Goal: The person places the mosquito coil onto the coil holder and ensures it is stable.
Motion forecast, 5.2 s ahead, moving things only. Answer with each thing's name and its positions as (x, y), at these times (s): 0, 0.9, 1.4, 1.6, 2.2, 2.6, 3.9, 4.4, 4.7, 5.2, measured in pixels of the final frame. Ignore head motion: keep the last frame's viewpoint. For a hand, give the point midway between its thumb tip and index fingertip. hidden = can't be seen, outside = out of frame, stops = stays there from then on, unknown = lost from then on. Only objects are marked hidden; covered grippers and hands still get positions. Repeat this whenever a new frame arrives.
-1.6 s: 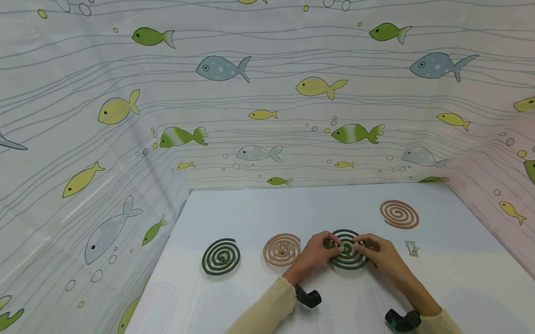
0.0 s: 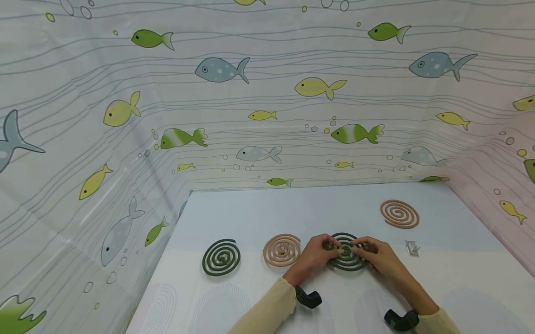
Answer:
left hand: (338, 251) (339, 251) (336, 245) (335, 241) (339, 224) (352, 221) (380, 218) (383, 217) stops
right hand: (348, 247) (347, 248) (349, 246) (352, 245) (364, 236) (374, 230) (403, 219) (412, 215) stops

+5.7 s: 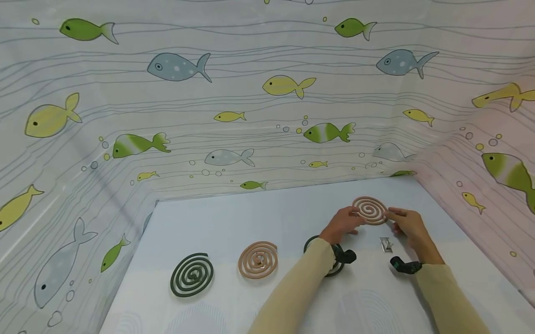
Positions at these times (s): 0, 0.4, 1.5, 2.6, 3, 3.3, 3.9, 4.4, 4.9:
tan mosquito coil: (370, 211) (370, 211) (374, 213) (376, 219) (378, 221) (380, 223) (384, 231) (388, 235) (390, 240)
left hand: (360, 216) (360, 220) (362, 215) (364, 221) (367, 223) (369, 225) (373, 233) (375, 237) (376, 241)
right hand: (385, 212) (384, 212) (387, 211) (384, 217) (386, 220) (388, 224) (392, 231) (393, 236) (396, 240)

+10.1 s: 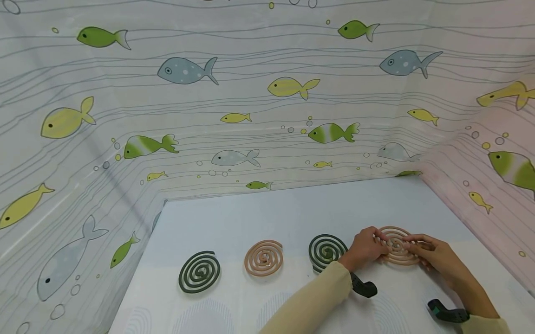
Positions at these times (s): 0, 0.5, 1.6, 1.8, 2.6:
left hand: (386, 248) (387, 248) (387, 246) (386, 244) (372, 224)
right hand: (400, 244) (399, 242) (399, 242) (401, 240) (414, 235)

